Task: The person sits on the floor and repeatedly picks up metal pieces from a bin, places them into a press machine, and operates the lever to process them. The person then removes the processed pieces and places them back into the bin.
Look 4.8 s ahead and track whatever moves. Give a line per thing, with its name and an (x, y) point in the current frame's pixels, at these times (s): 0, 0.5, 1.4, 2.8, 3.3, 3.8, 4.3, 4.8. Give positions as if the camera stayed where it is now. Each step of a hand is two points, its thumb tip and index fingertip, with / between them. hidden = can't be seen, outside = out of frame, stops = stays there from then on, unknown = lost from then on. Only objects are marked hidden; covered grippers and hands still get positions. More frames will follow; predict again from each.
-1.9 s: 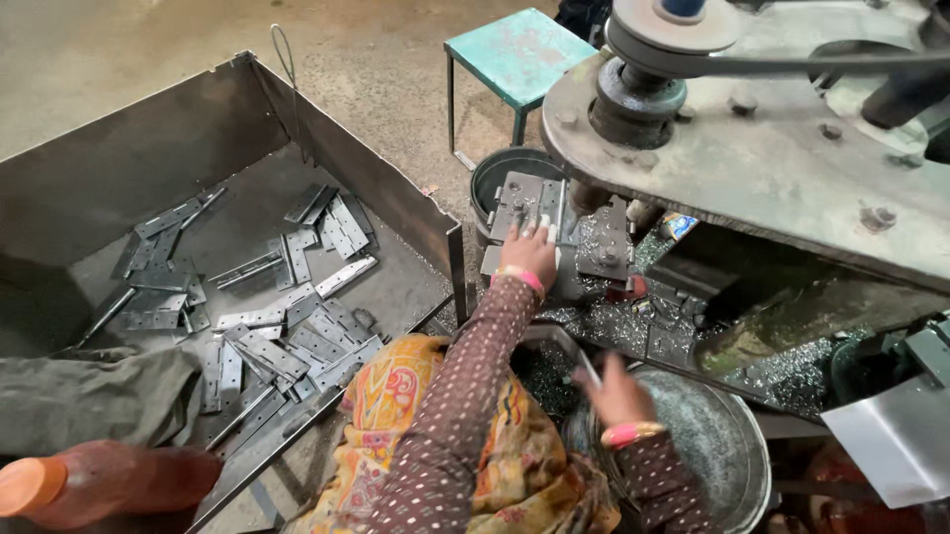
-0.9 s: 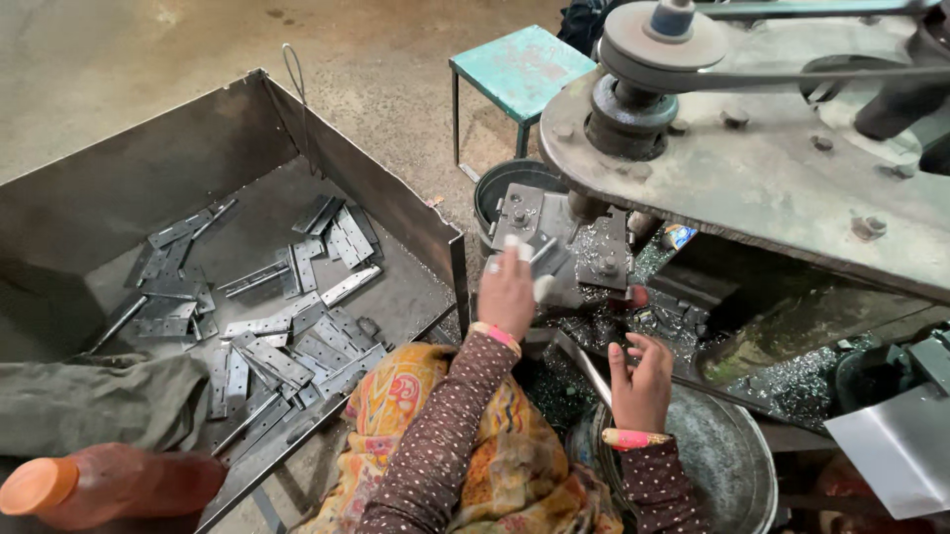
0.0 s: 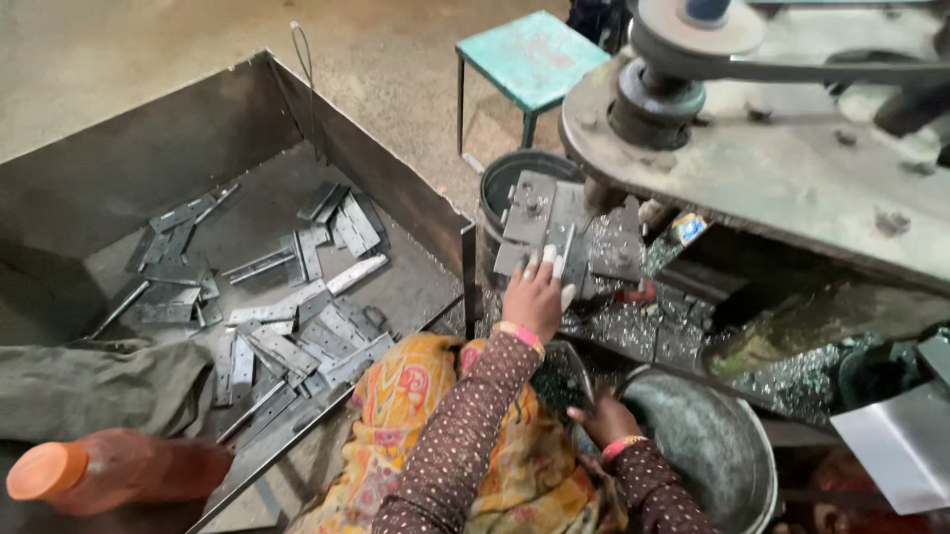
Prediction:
bent metal lever handle: (576, 365) (568, 356) (573, 364) (589, 344) (576, 342) (582, 349) (582, 344) (574, 364)
steel hinge: (567, 252) (563, 226) (569, 199) stops
steel hinge: (282, 350) (282, 350) (282, 350) (260, 337) (326, 280) (569, 246) (571, 260) (565, 240)
left hand: (567, 287)/(555, 268) (554, 275)/(546, 264) (562, 232)/(560, 215) (289, 359)/(270, 352) (343, 305)/(320, 293) (555, 289)/(541, 239) (570, 310)/(564, 282) (561, 283)/(557, 272)
right hand: (569, 407)/(595, 376) (572, 397)/(591, 390) (573, 398)/(594, 397) (606, 390)/(630, 394) (587, 387)/(609, 387) (578, 384)/(606, 383) (579, 378)/(612, 369) (577, 410)/(600, 403)

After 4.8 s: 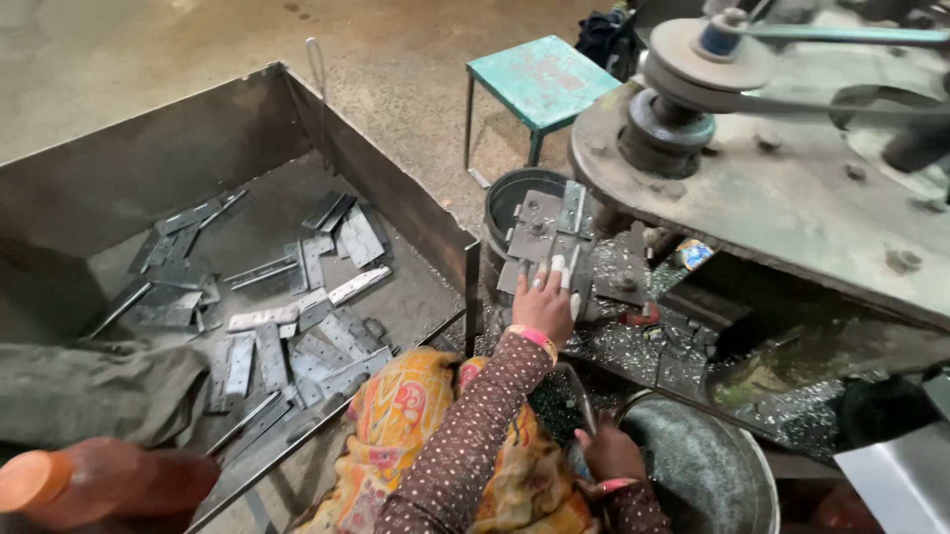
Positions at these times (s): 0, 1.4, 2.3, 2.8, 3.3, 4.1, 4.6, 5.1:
bent metal lever handle: (576, 386) (584, 366) (581, 370) (605, 373) (605, 373) (579, 381) stops
steel hinge: (568, 264) (575, 226) (577, 222) (585, 322) (568, 278) (574, 267) (574, 254) (568, 236)
left hand: (564, 303)/(561, 292) (565, 277)/(563, 264) (567, 259)/(565, 248) (566, 331)/(568, 314) (579, 310)/(558, 297) (563, 306)/(557, 296) (564, 289)/(560, 266) (560, 278)/(560, 263)
right hand: (579, 432)/(602, 426) (582, 407)/(608, 405) (583, 402)/(605, 404) (627, 354)/(665, 346) (632, 358)/(660, 349) (573, 427)/(601, 396) (568, 435)/(591, 431) (565, 430)/(591, 429)

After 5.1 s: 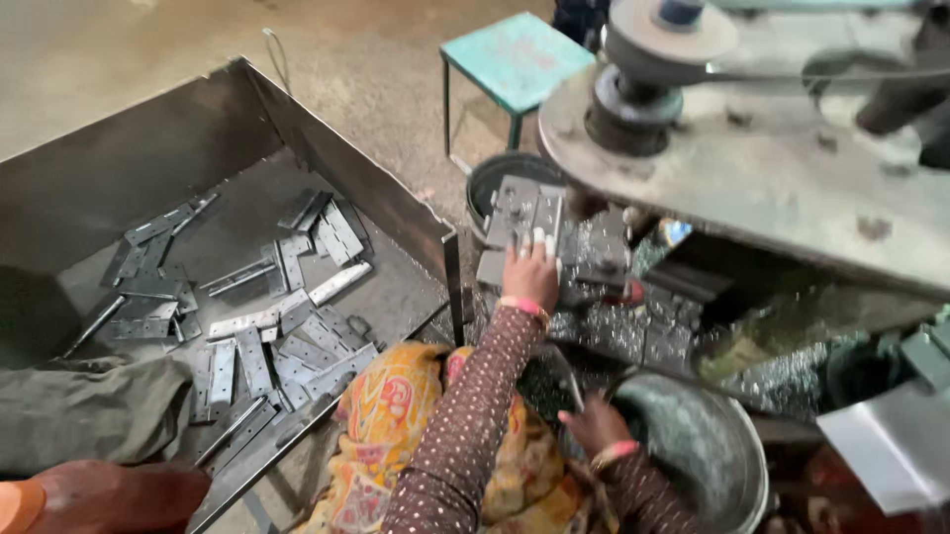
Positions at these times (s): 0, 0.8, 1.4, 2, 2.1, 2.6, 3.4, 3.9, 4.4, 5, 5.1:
bent metal lever handle: (564, 371) (582, 356) (576, 356) (574, 356) (578, 360) (582, 356) (568, 369) (571, 375) (567, 376) (567, 378) (571, 370)
steel hinge: (254, 362) (254, 362) (241, 356) (459, 261) (519, 276) (565, 270) (555, 246) (559, 242) (560, 232) (564, 214) (566, 207)
left hand: (548, 268)/(548, 254) (444, 274)/(436, 256) (253, 375)/(238, 368) (451, 267)/(447, 245) (495, 272)/(498, 256) (570, 294)/(561, 268) (556, 273)/(547, 254) (555, 282)/(545, 262) (563, 268)/(556, 252) (564, 246)/(558, 230) (561, 250)/(558, 236)
right hand: (559, 419)/(584, 417) (586, 403)/(609, 396) (590, 403)/(607, 404) (582, 400)/(607, 400) (580, 400)/(607, 399) (575, 392)/(608, 381) (569, 407)/(596, 408) (571, 420)/(591, 407) (572, 406)/(594, 418) (571, 419)/(592, 417) (568, 411)/(589, 409)

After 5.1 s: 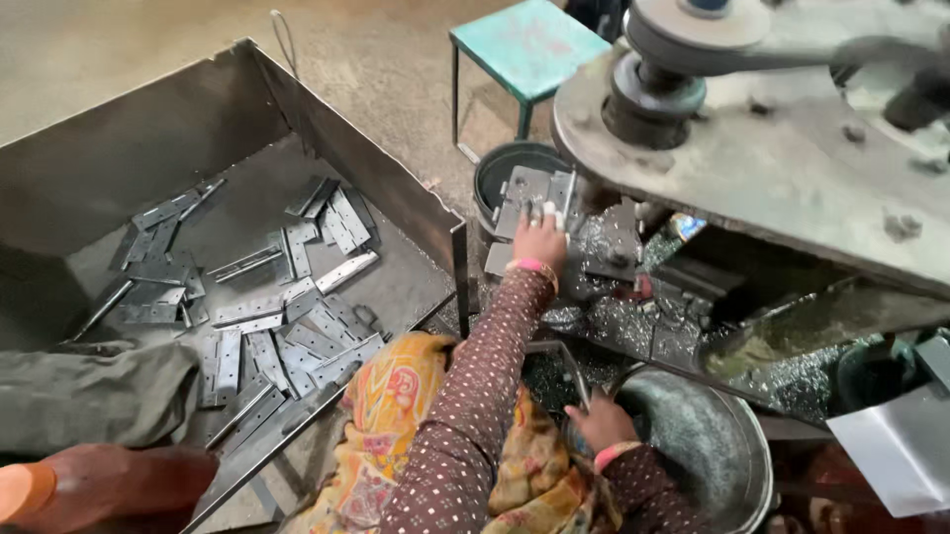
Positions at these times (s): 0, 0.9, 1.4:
steel hinge: (566, 200) (552, 248) (534, 266)
left hand: (560, 243)/(558, 229) (573, 272)/(561, 268) (557, 305)/(524, 273)
right hand: (565, 405)/(586, 403) (619, 348)/(641, 342) (614, 354)/(634, 346)

